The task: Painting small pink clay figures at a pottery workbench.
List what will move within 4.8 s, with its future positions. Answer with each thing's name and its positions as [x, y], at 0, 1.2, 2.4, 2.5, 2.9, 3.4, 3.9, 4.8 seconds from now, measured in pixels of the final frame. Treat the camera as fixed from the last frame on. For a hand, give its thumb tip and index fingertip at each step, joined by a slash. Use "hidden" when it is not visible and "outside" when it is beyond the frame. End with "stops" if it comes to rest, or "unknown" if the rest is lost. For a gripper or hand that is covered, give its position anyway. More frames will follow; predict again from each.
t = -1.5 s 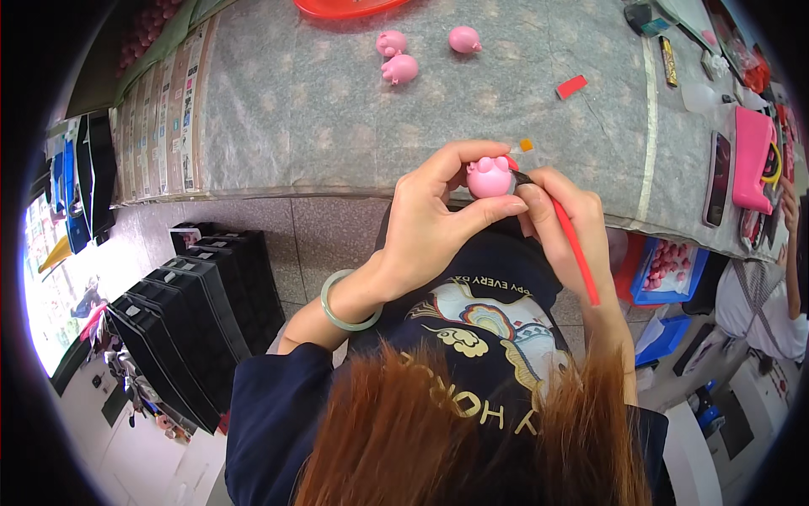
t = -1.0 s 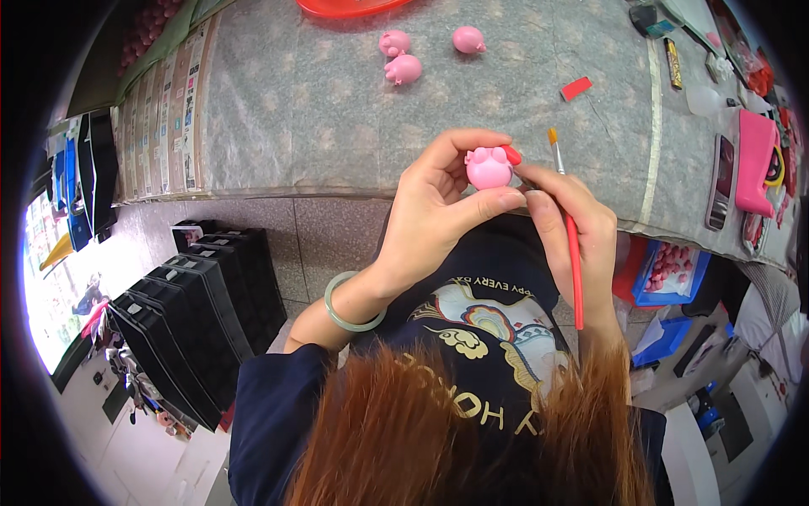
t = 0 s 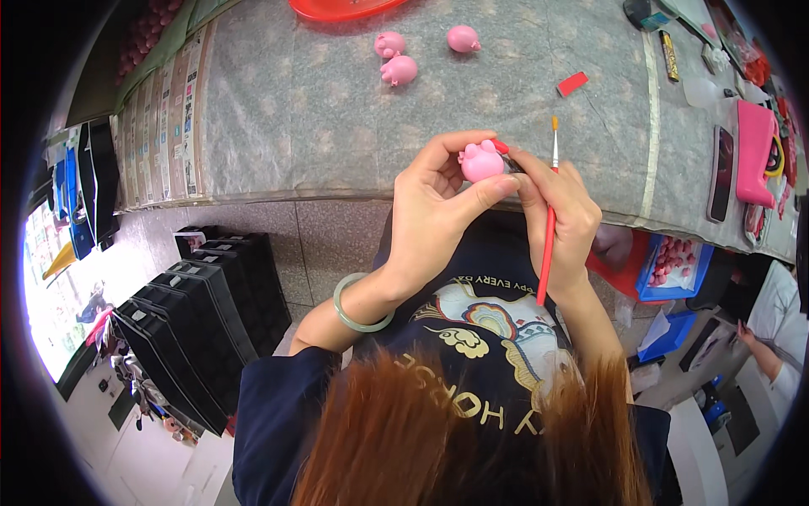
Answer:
pink pig figure with red piece: [482, 161] [479, 149] [476, 151] [472, 145] [481, 151] [479, 149] [478, 145] [487, 152]
red-handled paintbrush: [551, 213] [559, 203] [577, 196] [584, 195] [569, 202] [565, 205] [549, 206] [559, 204]
craft knife with black blade: [514, 166] [529, 149] [544, 133] [538, 147] [514, 160] [516, 162] [511, 152] [526, 155]
left hand: [510, 181]/[492, 137] [502, 165]/[486, 124] [502, 168]/[480, 124] [499, 164]/[480, 122] [504, 170]/[490, 124] [502, 168]/[487, 121] [504, 165]/[484, 121] [512, 176]/[498, 125]
right hand: [517, 177]/[517, 152] [526, 163]/[538, 137] [548, 151]/[547, 128] [547, 158]/[541, 135] [525, 172]/[516, 150] [532, 170]/[520, 151] [518, 162]/[525, 140] [526, 166]/[533, 155]

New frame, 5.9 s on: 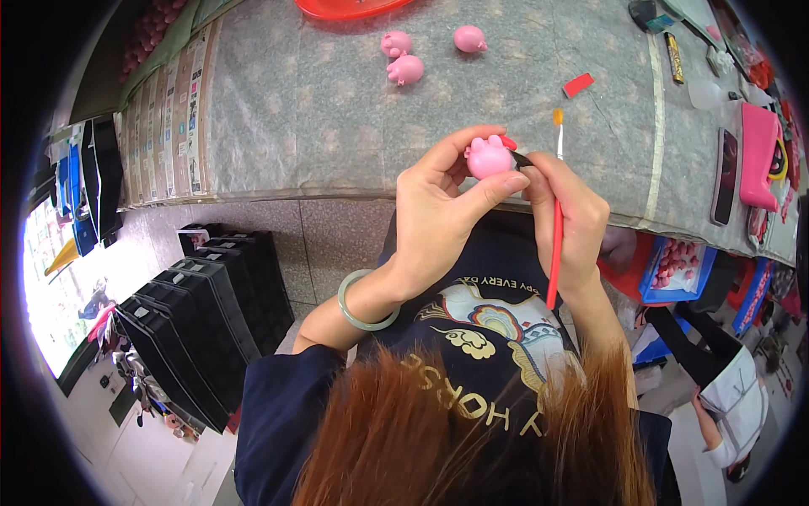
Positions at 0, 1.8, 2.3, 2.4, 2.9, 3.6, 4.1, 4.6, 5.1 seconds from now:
red-handled paintbrush: [559, 210] [574, 213] [553, 214] [550, 216] [569, 212] [557, 215] [565, 215] [555, 213] [576, 222]
craft knife with black blade: [522, 161] [532, 167] [522, 166] [520, 167] [533, 163] [518, 166] [529, 165] [522, 163] [530, 176]
right hand: [524, 175]/[530, 161] [530, 184]/[513, 183] [521, 176]/[526, 165] [520, 178]/[524, 168] [536, 170]/[525, 170] [520, 178]/[519, 176] [528, 174]/[530, 164] [523, 176]/[528, 168] [538, 185]/[532, 163]

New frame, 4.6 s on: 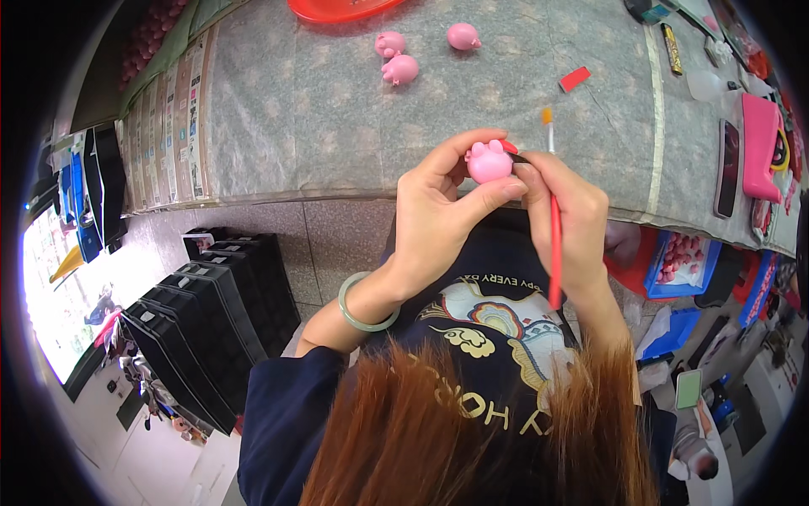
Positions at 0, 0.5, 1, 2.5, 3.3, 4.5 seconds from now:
pink pig figure with red piece: [489, 162] [487, 153] [485, 158] [484, 149] [477, 142] [478, 144]
red-handled paintbrush: [555, 209] [576, 218] [573, 213] [578, 207] [555, 188] [552, 196]
craft knife with black blade: [520, 159] [528, 172] [520, 166] [524, 160] [506, 147] [509, 151]
left hand: [515, 189]/[500, 133] [512, 182]/[497, 123] [507, 184]/[496, 130] [509, 172]/[493, 117] [496, 157]/[484, 123] [500, 159]/[484, 124]
right hand: [521, 172]/[526, 164] [536, 181]/[530, 159] [532, 182]/[530, 159] [535, 175]/[529, 153] [519, 161]/[517, 145] [520, 163]/[521, 147]

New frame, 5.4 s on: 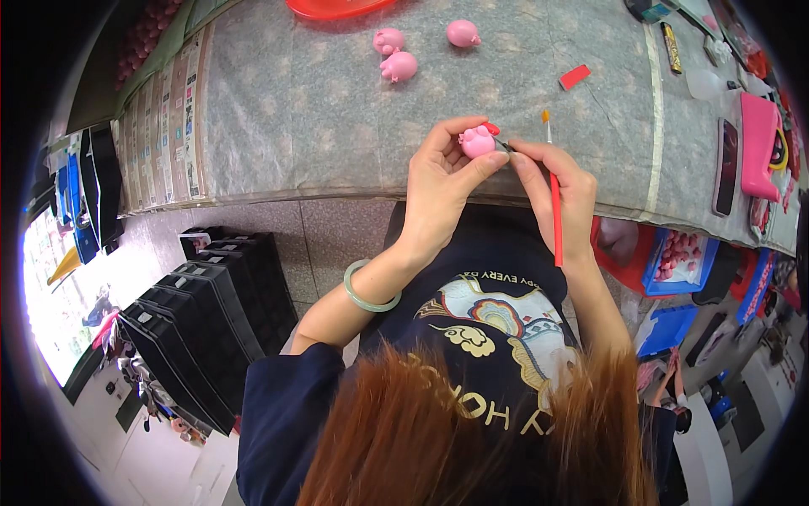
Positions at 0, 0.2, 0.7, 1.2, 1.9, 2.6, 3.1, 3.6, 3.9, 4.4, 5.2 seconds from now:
pink pig figure with red piece: [478, 142] [477, 142] [478, 140] [476, 140] [477, 138] [480, 137] [478, 141] [485, 139] [473, 137] [488, 126] [485, 128]
red-handled paintbrush: [555, 188] [549, 190] [554, 189] [553, 193] [549, 192] [546, 184] [545, 188] [566, 172] [557, 172] [579, 170] [570, 183]
craft knife with black blade: [507, 147] [506, 146] [508, 147] [511, 146] [512, 141] [512, 137] [510, 142] [514, 140] [517, 141] [547, 111] [529, 145]
left hand: [501, 155]/[483, 122] [500, 155]/[483, 121] [501, 154]/[484, 120] [500, 156]/[484, 119] [499, 155]/[485, 119] [500, 153]/[488, 117] [500, 155]/[488, 121] [505, 156]/[497, 119] [495, 151]/[490, 125] [510, 143]/[502, 104] [494, 139]/[488, 109]
right hand: [522, 160]/[520, 146] [520, 158]/[519, 141] [521, 158]/[518, 144] [522, 159]/[522, 144] [524, 156]/[526, 141] [524, 150]/[526, 140] [522, 156]/[524, 143] [530, 149]/[528, 142] [524, 141]/[516, 135] [546, 133]/[543, 113] [550, 154]/[552, 138]

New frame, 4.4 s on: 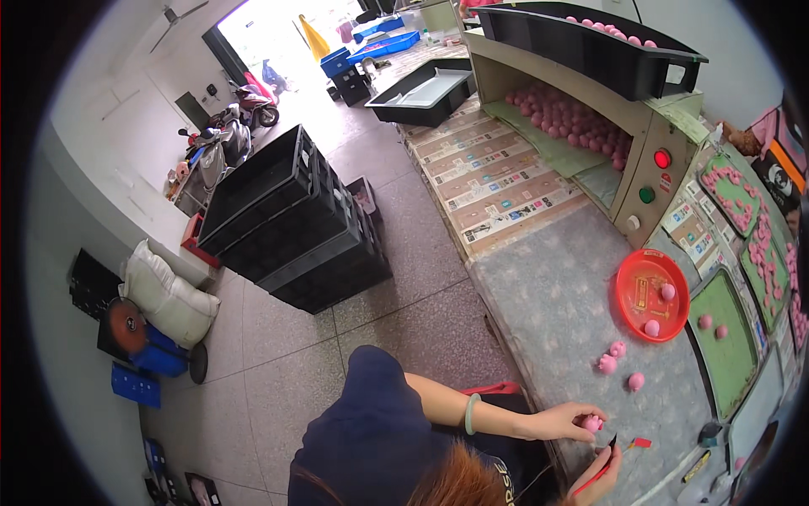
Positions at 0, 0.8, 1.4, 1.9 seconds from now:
red-handled paintbrush: [597, 476] [588, 476] outside outside
craft knife with black blade: [612, 444] [587, 448] [629, 475] [629, 475]
left hand: [590, 438]/[606, 421] [589, 430]/[601, 417] [581, 418]/[591, 406] [583, 419]/[592, 407]
right hand: [607, 449]/[614, 442] [597, 458]/[605, 453] outside outside

